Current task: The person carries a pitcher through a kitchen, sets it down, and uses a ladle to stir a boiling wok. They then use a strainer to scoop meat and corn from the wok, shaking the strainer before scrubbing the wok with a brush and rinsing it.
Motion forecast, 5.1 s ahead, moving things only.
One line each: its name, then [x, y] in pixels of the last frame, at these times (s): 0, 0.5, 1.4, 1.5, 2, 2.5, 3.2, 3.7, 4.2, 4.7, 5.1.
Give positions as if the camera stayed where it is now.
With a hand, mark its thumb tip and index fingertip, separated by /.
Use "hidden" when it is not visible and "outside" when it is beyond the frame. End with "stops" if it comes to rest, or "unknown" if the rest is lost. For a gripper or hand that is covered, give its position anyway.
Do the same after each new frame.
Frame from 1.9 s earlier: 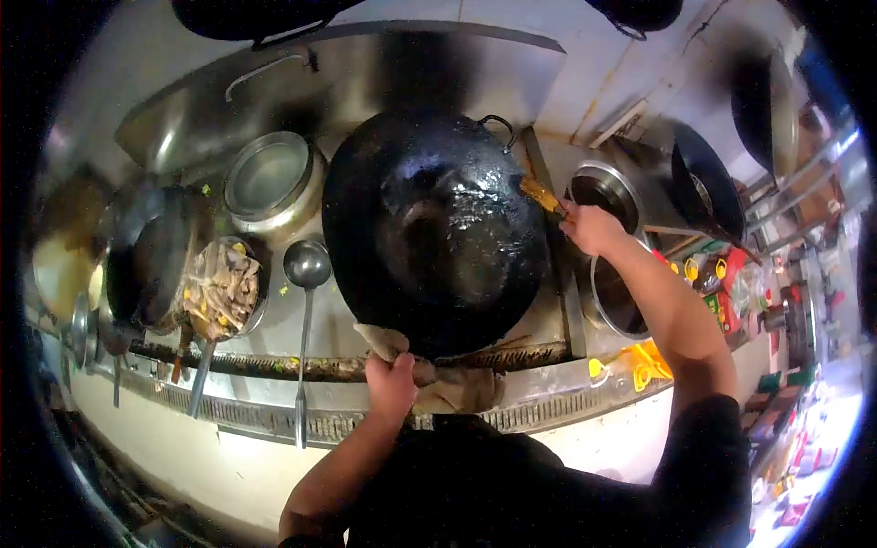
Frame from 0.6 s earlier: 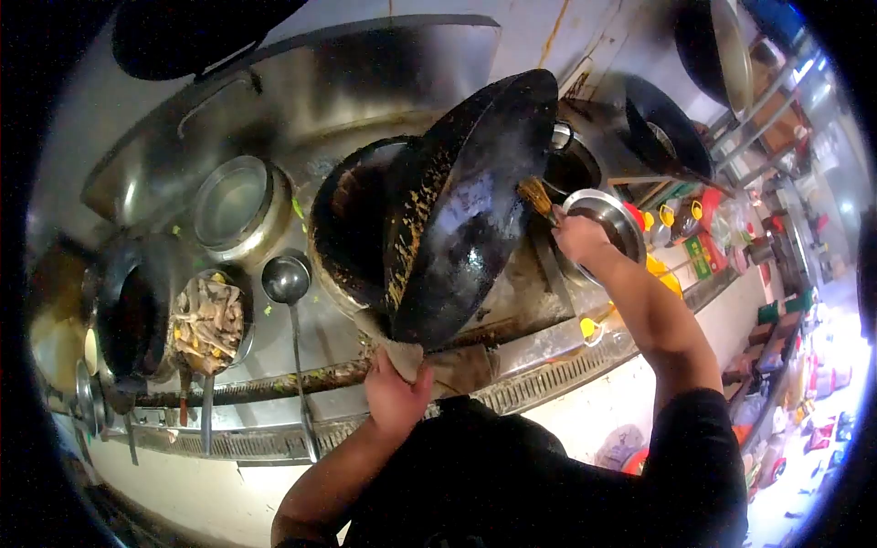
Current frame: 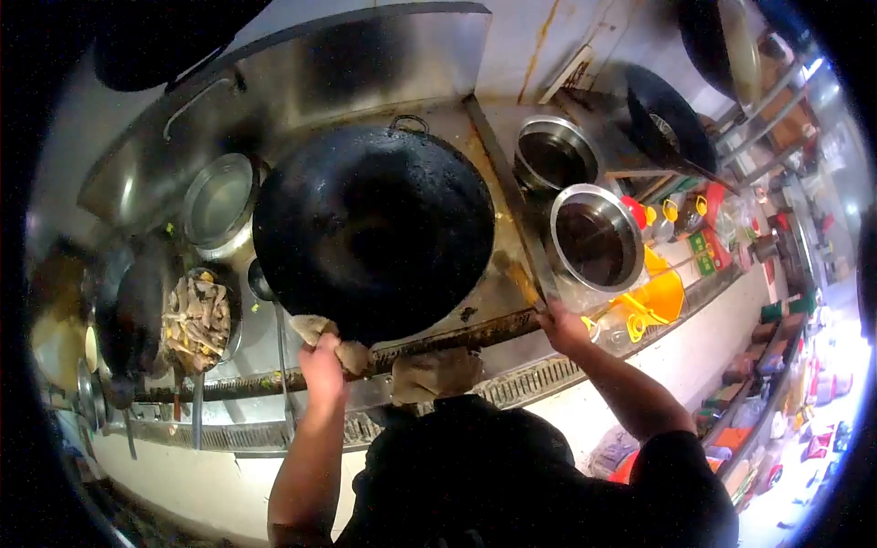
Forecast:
large black wok: [373, 230] [391, 217] [380, 216] stops
light beige rag: [329, 341] [379, 327] [395, 326] stops
long steel ladle: [279, 329] [279, 329] [278, 334] [279, 336] [274, 318] [284, 278] [410, 225] [369, 278] [282, 289] [424, 252] [288, 294]
left hand: [332, 333]/[331, 324] [386, 319]/[387, 316] [305, 449]/[288, 440] [307, 453]/[295, 445] [278, 475]/[272, 468] [303, 505]/[302, 509] [303, 488]/[300, 488] [323, 484]/[320, 484] [326, 484]/[322, 484] [333, 492]/[332, 494] [324, 485]/[323, 487]
right hand: [542, 315]/[550, 302] [562, 324]/[565, 316] [412, 400]/[403, 370] [384, 418]/[378, 384] [324, 418]/[328, 403] [344, 415]/[352, 401] [444, 348]/[441, 301] [421, 367]/[417, 332] [385, 422]/[353, 379] [459, 348]/[443, 311] [379, 427]/[352, 378]

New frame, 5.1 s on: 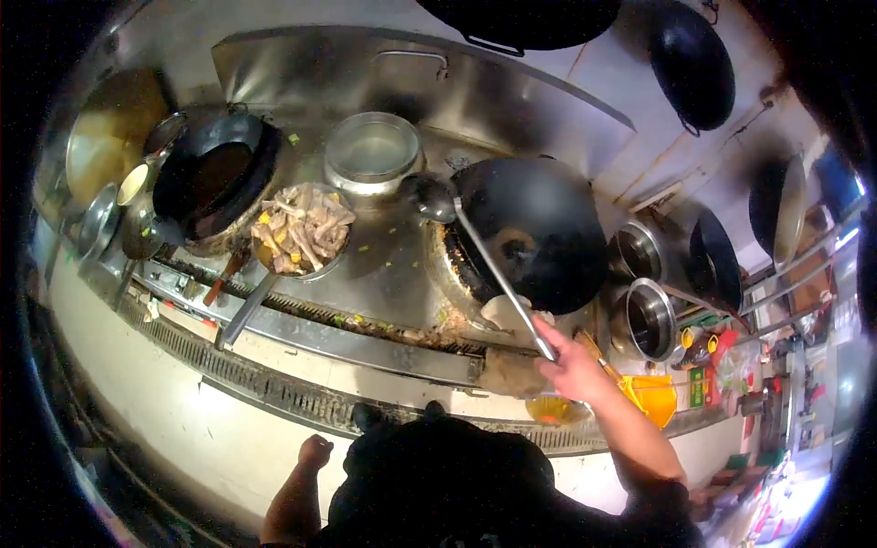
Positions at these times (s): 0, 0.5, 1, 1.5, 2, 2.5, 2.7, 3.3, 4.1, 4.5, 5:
long steel ladle: [477, 247] [564, 262] [477, 243] [543, 272] [464, 226] [569, 246] [553, 263] [394, 190] [186, 182] [170, 172] [293, 105]
left hand: [331, 444]/[326, 446] [330, 453]/[324, 455] [334, 438]/[328, 440] [336, 455]/[329, 457] [334, 431]/[328, 432] [327, 454]/[319, 458] [330, 455]/[321, 453] [332, 442]/[334, 445] [260, 447]/[261, 453] [251, 430]/[249, 429] [259, 421]/[257, 422]
right hand: [547, 361]/[542, 318] [578, 334]/[580, 308] [554, 357]/[549, 313] [577, 337]/[573, 315] [549, 356]/[539, 310] [583, 328]/[589, 298] [575, 336]/[578, 308] [468, 310]/[459, 266] [201, 193]/[207, 194] [194, 164]/[186, 174] [348, 141]/[320, 138]

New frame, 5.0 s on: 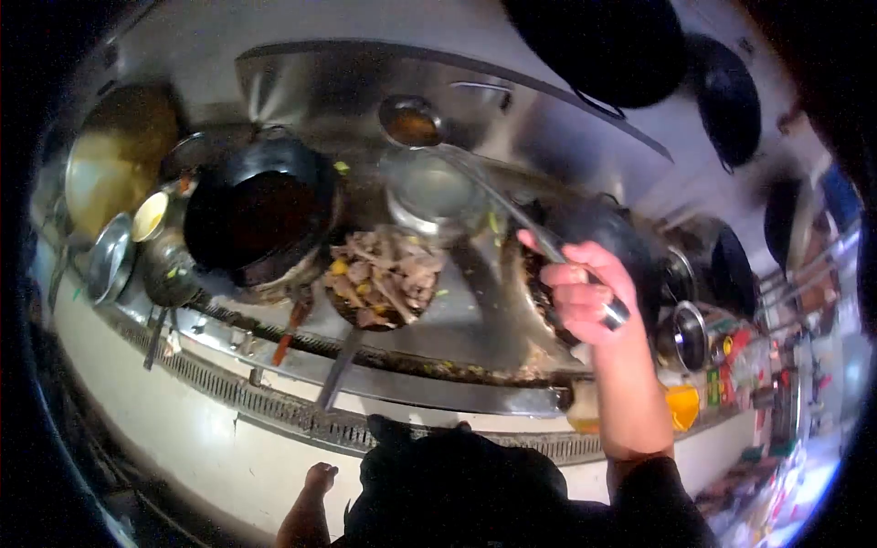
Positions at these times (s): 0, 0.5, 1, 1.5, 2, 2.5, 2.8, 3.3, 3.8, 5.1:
long steel ladle: [486, 186] [652, 318] [668, 304] [634, 293] [280, 218] [259, 230] [293, 198] [647, 303] [664, 291] [481, 208]
left hand: [336, 470]/[331, 470] [391, 452]/[388, 453] [376, 458]/[369, 455] [352, 445]/[348, 446] [303, 474]/[300, 476] [319, 484]/[317, 486] [306, 468]/[303, 471] [336, 455]/[334, 456] [441, 511]/[431, 509] [300, 419]/[301, 417]
right hand: [577, 252]/[537, 240] [669, 375]/[666, 360] [665, 391]/[675, 361] [653, 371]/[645, 348] [324, 278]/[326, 245] [287, 261]/[294, 246] [371, 229]/[340, 233] [652, 370]/[655, 337] [664, 385]/[674, 358] [496, 268]/[499, 241]

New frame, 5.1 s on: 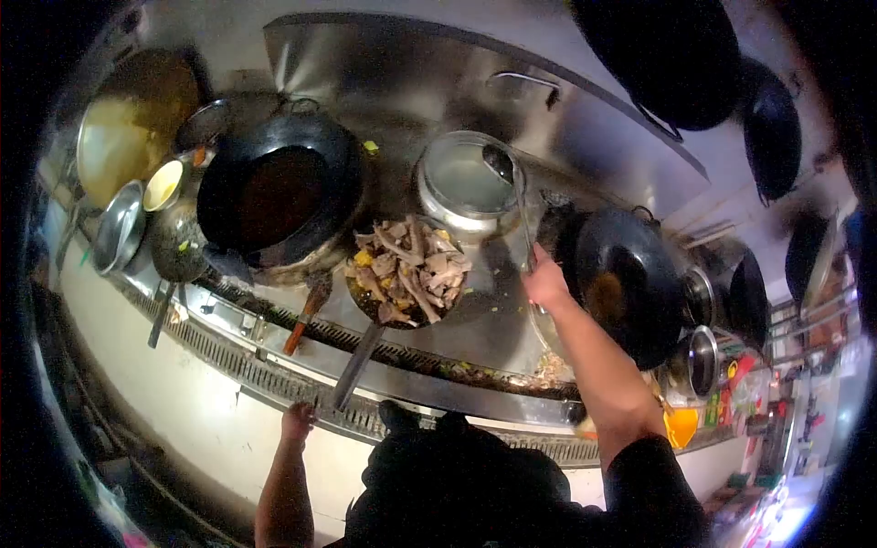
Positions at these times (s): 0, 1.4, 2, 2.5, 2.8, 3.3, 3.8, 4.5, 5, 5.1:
long steel ladle: [522, 212] [526, 205] [493, 235] [473, 282] [506, 289] [517, 208] [510, 221] [508, 275] [514, 191] [512, 203]
left hand: [308, 409]/[310, 407] [319, 388]/[328, 392] [339, 465]/[341, 470] [350, 445]/[353, 450] [338, 452]/[340, 457] [350, 450]/[352, 453] [348, 474]/[352, 480] [341, 451]/[344, 457] [347, 449]/[346, 453] [351, 454]/[348, 457]
right hand: [531, 278]/[536, 248] [550, 281]/[551, 248] [568, 270]/[536, 262] [562, 360]/[535, 324] [591, 394]/[572, 345] [551, 281]/[549, 251] [564, 247]/[565, 255] [600, 369]/[578, 322] [552, 268]/[547, 235] [533, 261]/[530, 242]

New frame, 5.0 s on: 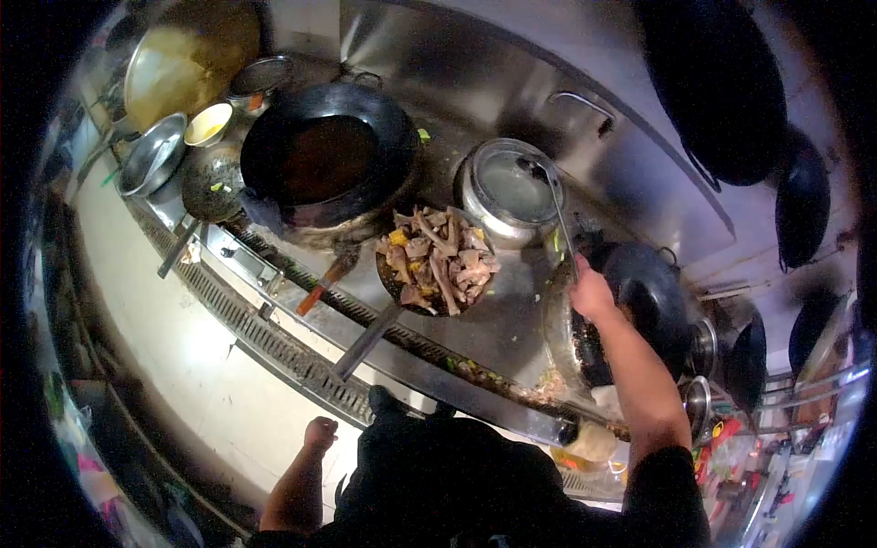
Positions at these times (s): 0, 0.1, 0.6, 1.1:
long steel ladle: [558, 205] [553, 216] [558, 225] [533, 286]
left hand: [335, 423]/[332, 426] [337, 428]/[333, 430] [328, 448]/[324, 445] [326, 416]/[323, 415]
right hand: [578, 285]/[580, 254] [561, 275]/[562, 257] [615, 269]/[602, 269] [597, 374]/[579, 333]

